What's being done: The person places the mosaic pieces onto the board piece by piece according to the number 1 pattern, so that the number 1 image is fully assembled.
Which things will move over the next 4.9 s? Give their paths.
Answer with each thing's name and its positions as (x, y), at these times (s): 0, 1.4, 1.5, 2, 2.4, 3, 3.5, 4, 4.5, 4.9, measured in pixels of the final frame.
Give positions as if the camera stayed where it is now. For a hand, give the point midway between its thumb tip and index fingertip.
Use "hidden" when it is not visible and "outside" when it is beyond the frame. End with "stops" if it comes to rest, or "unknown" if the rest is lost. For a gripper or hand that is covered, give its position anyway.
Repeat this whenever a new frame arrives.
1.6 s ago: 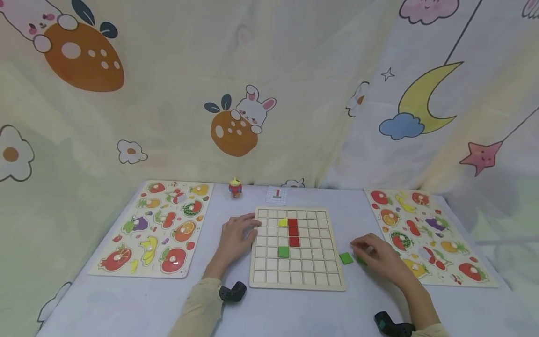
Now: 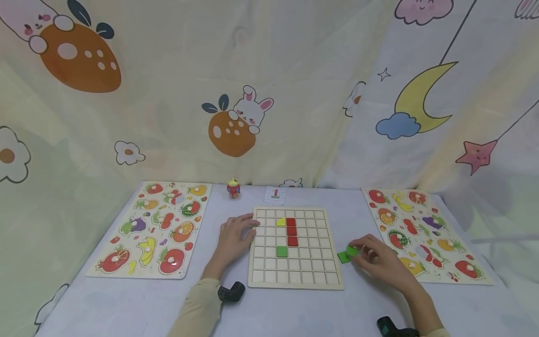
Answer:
green square mosaic tile: (352, 252) (319, 249) (316, 249) (303, 251) (296, 252) stops
right hand: (354, 255) (320, 252) (317, 252) (303, 254) (297, 255) (295, 255) (297, 255) (310, 251) (329, 248) (339, 250)

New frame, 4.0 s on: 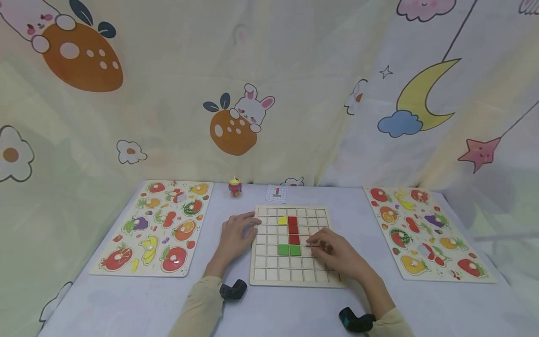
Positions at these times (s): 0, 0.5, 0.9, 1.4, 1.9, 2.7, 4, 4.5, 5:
green square mosaic tile: hidden hidden hidden (348, 255) (348, 255) (346, 251) (331, 245) (324, 245) (317, 247)
right hand: (311, 249) (330, 247) (341, 249) (346, 256) (348, 257) (347, 254) (329, 248) (322, 247) (316, 250)

